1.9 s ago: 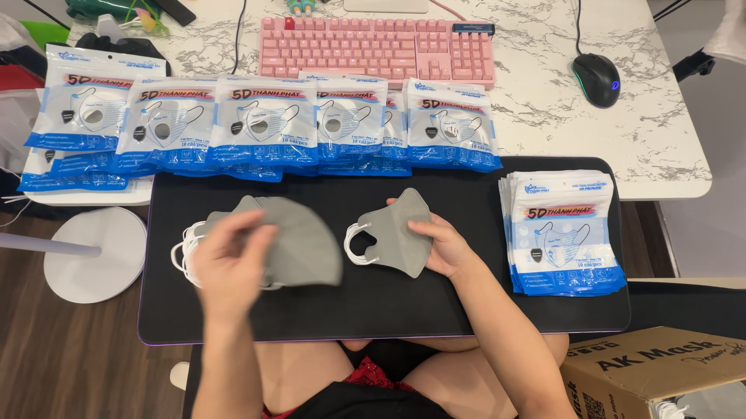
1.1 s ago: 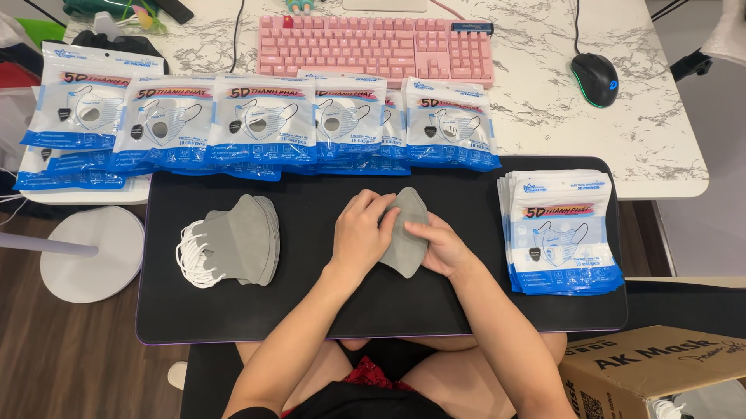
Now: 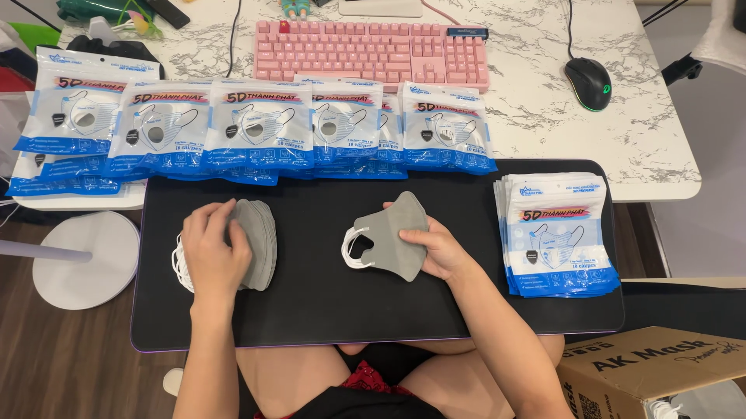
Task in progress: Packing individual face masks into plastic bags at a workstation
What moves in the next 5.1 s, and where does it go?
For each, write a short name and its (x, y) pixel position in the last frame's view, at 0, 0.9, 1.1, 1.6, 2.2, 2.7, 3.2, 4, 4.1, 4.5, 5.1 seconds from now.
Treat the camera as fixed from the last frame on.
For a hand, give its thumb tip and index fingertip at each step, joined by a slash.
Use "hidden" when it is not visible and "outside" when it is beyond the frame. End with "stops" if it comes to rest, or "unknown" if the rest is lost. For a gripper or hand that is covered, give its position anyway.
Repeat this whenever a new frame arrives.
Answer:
stack of gray face masks: (390, 237) (391, 238) (392, 238) (392, 238) (391, 237) (408, 227) (403, 238) (401, 239) (401, 239) (397, 239) (389, 240)
gray face mask: (248, 243) (247, 244) (248, 243) (248, 243) (239, 248) (370, 249) (399, 238) (400, 239) (400, 239) hidden hidden
left hand: (231, 220)/(233, 204) (234, 223)/(231, 209) (234, 223)/(230, 209) (233, 222)/(231, 207) (216, 223)/(212, 231) (358, 229)/(349, 200) (391, 218)/(389, 206) (390, 219)/(390, 207) (391, 220)/(390, 207) (374, 223)/(368, 202) (235, 225)/(236, 211)
right hand: (400, 233)/(386, 206) (402, 234)/(387, 207) (403, 233)/(387, 207) (401, 235)/(386, 207) (400, 235)/(387, 207) (399, 232)/(386, 212) (412, 218)/(391, 213) (400, 232)/(390, 216) stops

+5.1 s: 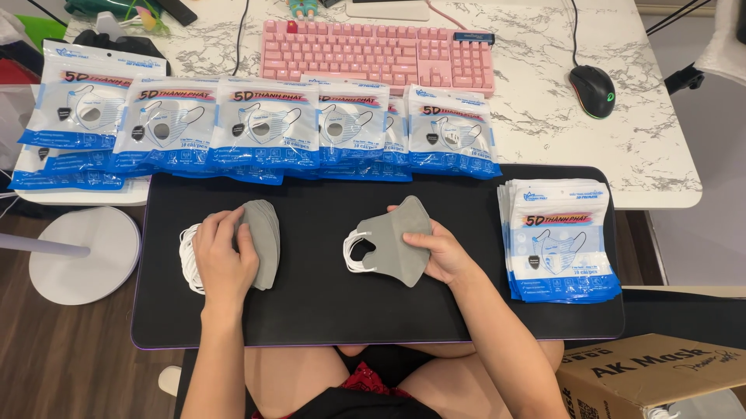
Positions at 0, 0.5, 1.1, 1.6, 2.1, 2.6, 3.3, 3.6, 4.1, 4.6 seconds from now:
stack of gray face masks: (394, 242) (395, 241) (394, 242) (394, 241) (410, 244) (406, 243) (396, 242) stops
gray face mask: (253, 244) (253, 244) (253, 244) (241, 258) (402, 243) (405, 243) hidden hidden hidden hidden
gray face mask: hidden hidden hidden hidden (238, 246) (238, 246) (238, 246) (256, 244) stops
left hand: (240, 224)/(242, 210) (243, 225)/(236, 214) (244, 223)/(236, 224) (201, 238)/(202, 242) (395, 222)/(396, 210) (396, 221)/(395, 212) (312, 219)/(304, 201) (246, 223)/(237, 207) stops
right hand: (403, 236)/(390, 209) (404, 236)/(391, 210) (403, 237)/(390, 210) (402, 237)/(389, 210) (423, 209)/(400, 210) (407, 236)/(394, 217) stops

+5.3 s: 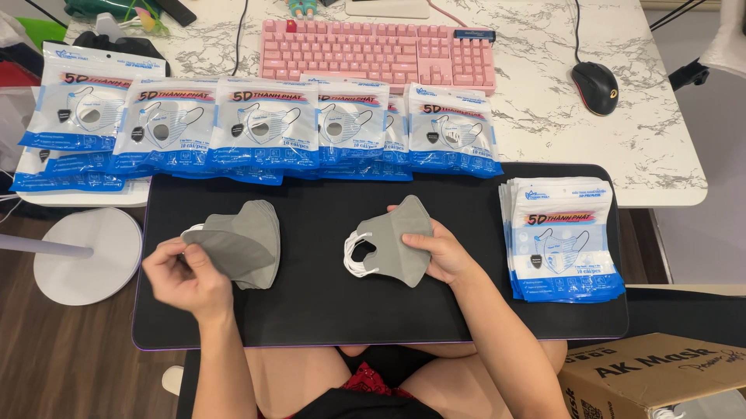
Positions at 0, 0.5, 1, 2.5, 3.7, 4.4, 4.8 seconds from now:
stack of gray face masks: (395, 241) (418, 239) (409, 242) (391, 245) (393, 244) (396, 242) (407, 243)
gray face mask: (231, 253) (392, 247) (408, 242) hidden hidden hidden hidden
gray face mask: hidden (239, 247) (239, 247) (254, 245) (252, 245) (343, 262) (404, 243)
left hand: (189, 244)/(185, 256) (388, 223)/(389, 210) (402, 219)/(398, 211) (238, 224)/(246, 209) (240, 222)/(236, 229) (340, 236)/(329, 212) (392, 223)/(391, 210)
right hand: (403, 237)/(391, 209) (407, 236)/(396, 217) (411, 231)/(396, 217) (398, 236)/(393, 224) (399, 235)/(391, 222) (403, 236)/(392, 220) (431, 204)/(400, 210)

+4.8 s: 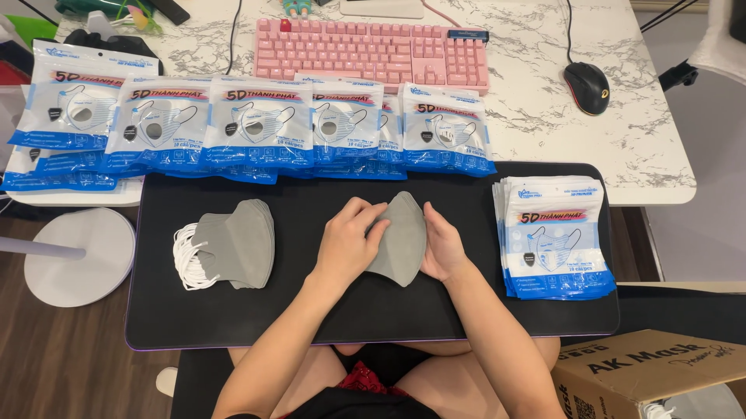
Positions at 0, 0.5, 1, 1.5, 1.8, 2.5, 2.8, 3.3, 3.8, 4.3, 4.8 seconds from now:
stack of gray face masks: (401, 240) (399, 240) (386, 242) (387, 238) (389, 239) (406, 241) (405, 240) (401, 240) (430, 260) (398, 252) (406, 261)
blue and white plastic mask bag: (557, 237) (557, 237) (557, 237) (555, 236) (553, 235) (344, 239) (335, 237) (332, 231) (332, 235) (340, 224) (346, 237)
left hand: (385, 219)/(385, 207) (389, 217)/(388, 206) (509, 247)/(495, 219) (525, 242)/(503, 219) (516, 234)/(502, 220) (341, 208)/(349, 208) (408, 265)/(376, 206) (373, 244)/(372, 232) (371, 244)/(377, 240) (381, 257)/(378, 237) (386, 267)/(397, 253)
right hand: (424, 201)/(394, 207) (397, 234)/(386, 219) (405, 250)/(401, 227) (397, 232)/(390, 220) (396, 231)/(388, 218) (389, 239)/(383, 223) (393, 236)/(384, 224) (397, 237)/(391, 222) (439, 260)/(436, 247) (397, 247)/(405, 235) (378, 246)/(406, 231)

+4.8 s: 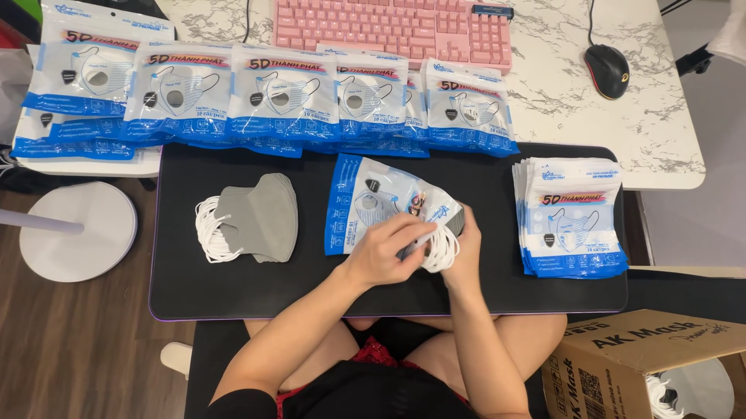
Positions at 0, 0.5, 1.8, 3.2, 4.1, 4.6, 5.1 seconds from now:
blue and white plastic mask bag: (385, 209) (388, 195) (403, 207) (412, 228) (410, 243) (402, 246) (401, 248)
left hand: (423, 239)/(437, 225) (417, 239)/(428, 222) (425, 252)/(444, 236) (400, 203)/(395, 203) (384, 197)/(385, 203) stops
right hand: (414, 220)/(440, 206) (412, 230)/(431, 227) (423, 228)/(430, 232) (451, 204)/(451, 200) (449, 204)/(452, 208) (437, 208)/(442, 210) (414, 210)/(421, 205)

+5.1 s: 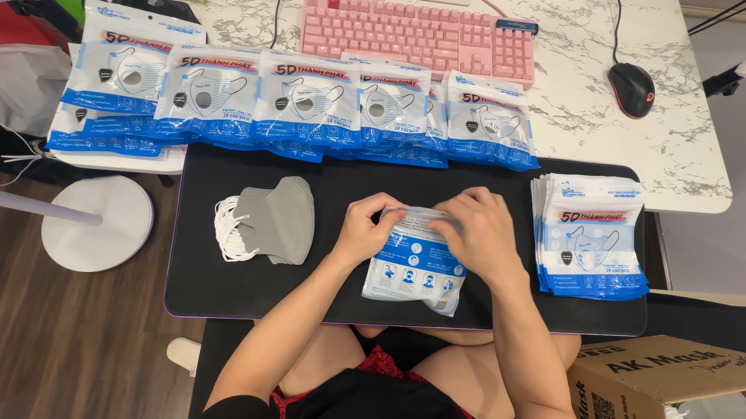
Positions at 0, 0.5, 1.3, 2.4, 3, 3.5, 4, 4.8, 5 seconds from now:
blue and white plastic mask bag: (415, 258) (413, 260) (424, 237) (575, 128) stops
gray face mask: (274, 221) (274, 221) (274, 221) (274, 221) (274, 221) (291, 217) (287, 217) (415, 242) (420, 237)
left hand: (404, 208)/(406, 213) (404, 210)/(406, 215) (385, 207)/(386, 189) (380, 209)/(399, 197) (406, 241)/(409, 217) (282, 203)/(278, 182) (291, 209)/(275, 187) (422, 225)/(419, 214) (427, 218)/(419, 208)
right hand: (431, 221)/(437, 216) (421, 216)/(424, 218) (375, 294)/(422, 245) (608, 136)/(647, 123) unknown

